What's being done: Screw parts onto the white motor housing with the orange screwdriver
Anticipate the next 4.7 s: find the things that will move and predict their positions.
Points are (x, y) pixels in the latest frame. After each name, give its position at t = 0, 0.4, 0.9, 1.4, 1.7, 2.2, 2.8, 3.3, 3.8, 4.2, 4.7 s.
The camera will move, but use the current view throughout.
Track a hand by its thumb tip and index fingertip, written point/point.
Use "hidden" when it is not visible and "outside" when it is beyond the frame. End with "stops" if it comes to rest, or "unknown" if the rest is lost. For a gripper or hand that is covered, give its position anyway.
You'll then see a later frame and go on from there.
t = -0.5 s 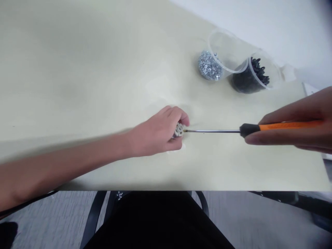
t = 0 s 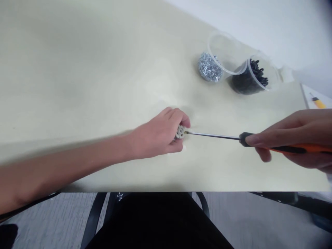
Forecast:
orange and black screwdriver: hidden (234, 146) (226, 116) (237, 113) (236, 111) (233, 111) (267, 153) (249, 157) (241, 157) stops
white motor housing: (179, 133) (178, 131) (185, 136) (185, 135) (184, 133) (185, 134) (178, 134) (179, 142) stops
left hand: (180, 140)/(185, 129) (184, 134)/(185, 123) (200, 131)/(194, 123) (201, 126)/(196, 121) (199, 123)/(194, 119) (200, 125)/(197, 123) (190, 137)/(189, 128) (181, 152)/(187, 140) stops

